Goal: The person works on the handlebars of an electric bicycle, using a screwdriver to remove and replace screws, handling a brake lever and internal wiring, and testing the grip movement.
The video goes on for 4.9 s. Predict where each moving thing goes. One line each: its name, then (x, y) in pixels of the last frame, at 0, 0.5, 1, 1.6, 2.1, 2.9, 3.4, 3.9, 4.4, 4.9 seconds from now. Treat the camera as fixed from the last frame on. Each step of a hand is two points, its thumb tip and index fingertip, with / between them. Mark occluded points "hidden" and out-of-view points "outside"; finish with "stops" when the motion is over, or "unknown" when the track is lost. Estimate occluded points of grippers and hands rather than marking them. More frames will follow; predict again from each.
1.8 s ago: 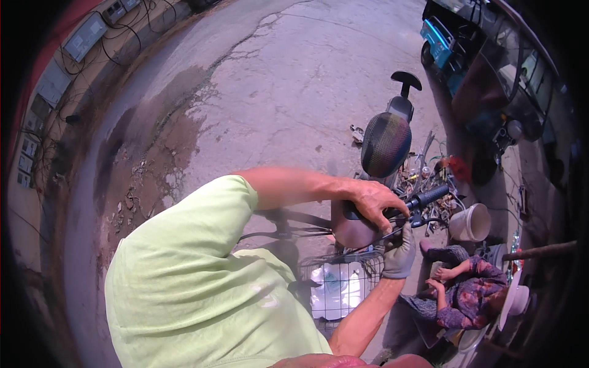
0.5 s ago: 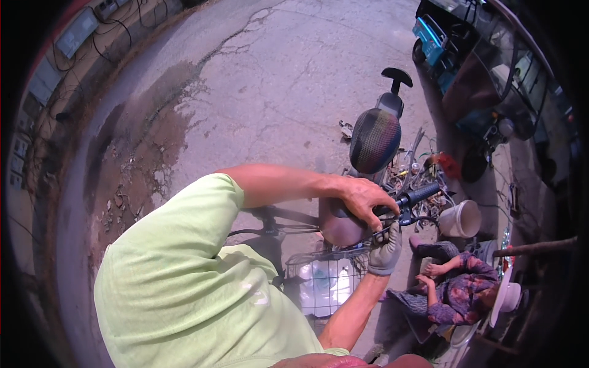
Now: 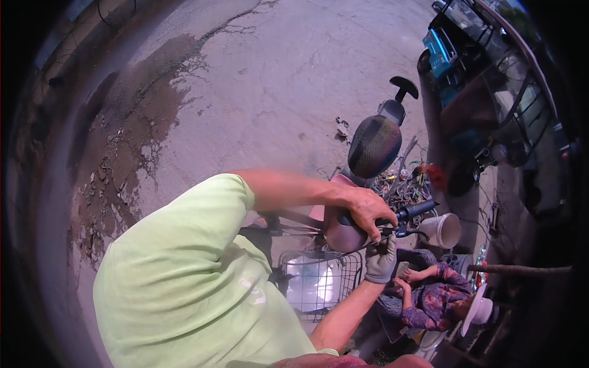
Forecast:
black brake cable: (363, 245) (360, 248) (357, 246) (353, 245) (353, 241) (359, 247) (358, 248) (359, 226) (372, 237) (368, 243)
left hand: (376, 243)/(395, 225) (375, 241)/(395, 226) (371, 238)/(392, 224) (371, 238)/(392, 224) (370, 237)/(391, 222) (374, 235)/(395, 224) (375, 227)/(398, 223) (379, 224)/(399, 213) (378, 233)/(401, 220) (376, 235)/(395, 223)
right hand: (395, 240)/(389, 228) (392, 238)/(388, 233) (386, 237)/(384, 232) (385, 233)/(380, 232) (385, 235)/(379, 232) (357, 247)/(356, 239) (333, 260)/(333, 260) (322, 229)/(318, 230) (392, 238)/(383, 232) (388, 237)/(383, 231)

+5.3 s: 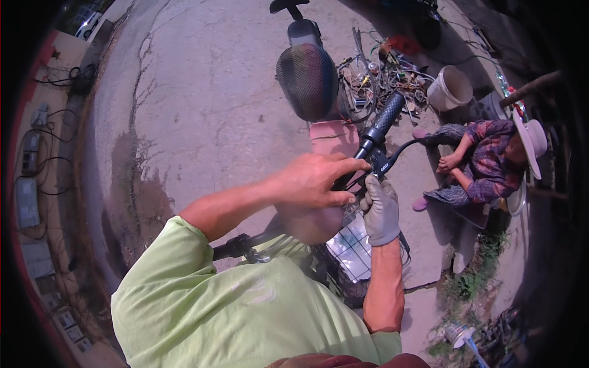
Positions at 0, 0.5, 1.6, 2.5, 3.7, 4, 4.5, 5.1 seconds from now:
electric bicycle handlebar: (306, 212) (308, 210) (305, 199) (301, 196) (303, 200) stops
black brake cable: (357, 195) (356, 196) (348, 184) (346, 191) (344, 190) (348, 194) stops
left hand: (348, 197)/(365, 164) (348, 199)/(365, 164) (402, 159)/(397, 103) (414, 140)/(398, 96) (415, 131)/(399, 97) (415, 129)/(399, 98) (413, 125)/(396, 96) (413, 124)/(396, 97)
right hand: (371, 175)/(367, 179) (374, 177)/(366, 169) (360, 173)/(350, 178) (364, 166)/(354, 178) (362, 172)/(353, 176) (379, 172)/(366, 159) (363, 168)/(365, 169) (366, 170)/(359, 163)

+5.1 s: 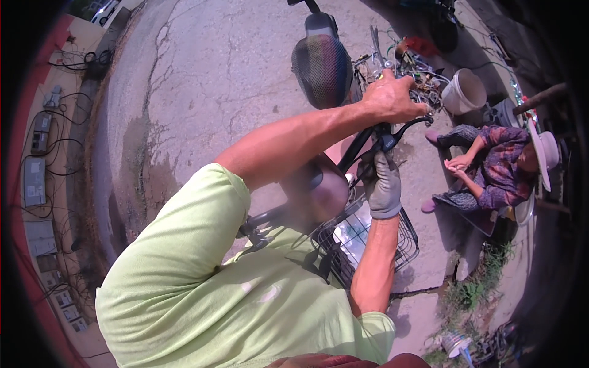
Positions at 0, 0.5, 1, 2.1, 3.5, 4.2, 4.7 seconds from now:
left hand: (425, 111)/(409, 86) (431, 128)/(414, 94) (429, 126)/(415, 93) (423, 116)/(407, 89) stops
right hand: (378, 154)/(371, 148) (364, 173)/(357, 175) (362, 188)/(356, 185) (316, 220)/(309, 223) (379, 154)/(371, 156) stops

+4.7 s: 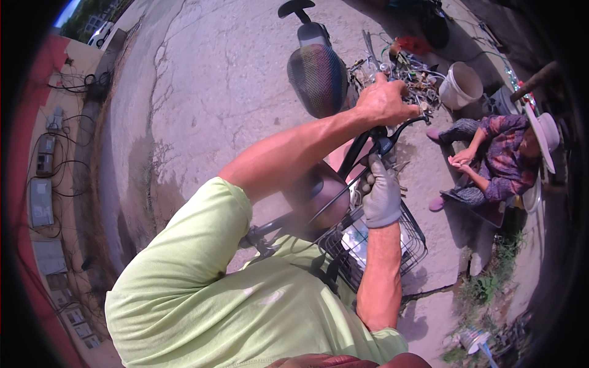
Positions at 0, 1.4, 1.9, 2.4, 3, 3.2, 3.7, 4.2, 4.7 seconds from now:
yellow and black pliers: hidden (396, 188) (396, 188) (396, 188) (409, 209) (435, 215) (430, 251) (373, 236) (377, 218)
electric bicycle handlebar: (316, 190) (382, 185) hidden hidden (338, 194) (363, 180) (314, 189) (310, 178) (309, 181)
left hand: (418, 113)/(402, 94) (413, 126)/(405, 85) unknown
right hand: (374, 157)/(367, 160) (402, 206)/(400, 207) (393, 200)/(394, 196) (394, 200)/(394, 196) (403, 218)/(402, 210) (425, 228)/(423, 225) (424, 271)/(415, 259) (363, 258)/(358, 250) (374, 241)/(367, 231)

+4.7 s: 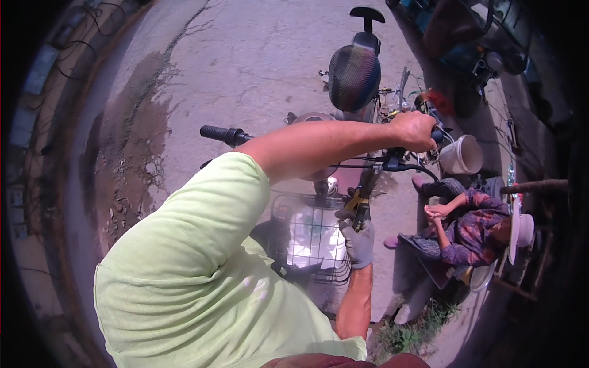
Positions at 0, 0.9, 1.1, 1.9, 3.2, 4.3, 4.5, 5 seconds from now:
yellow and black pliers: (360, 201) (381, 204) (371, 191) (366, 188) (374, 190) (375, 201) (378, 203) (371, 199)
right hand: (343, 227)/(340, 216) (364, 226)/(357, 223) (353, 219)/(353, 201) (348, 211)/(349, 192) (358, 213)/(355, 199) (363, 211)/(357, 216) (369, 211)/(362, 214) (361, 209)/(359, 210)

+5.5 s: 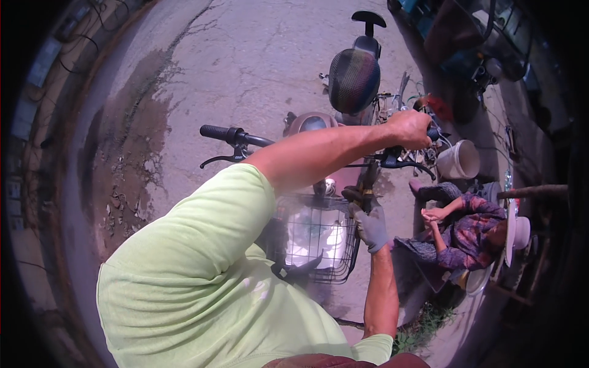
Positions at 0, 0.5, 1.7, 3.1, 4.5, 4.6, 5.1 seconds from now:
yellow and black pliers: (367, 190) (373, 204) (361, 189) (368, 190) (365, 179) (364, 179) (370, 202)
right hand: (350, 208)/(349, 204) (362, 205)/(353, 214) (345, 204)/(345, 183) (352, 205)/(350, 194) (347, 189)/(349, 173) (346, 188)/(349, 171) (361, 202)/(351, 213)

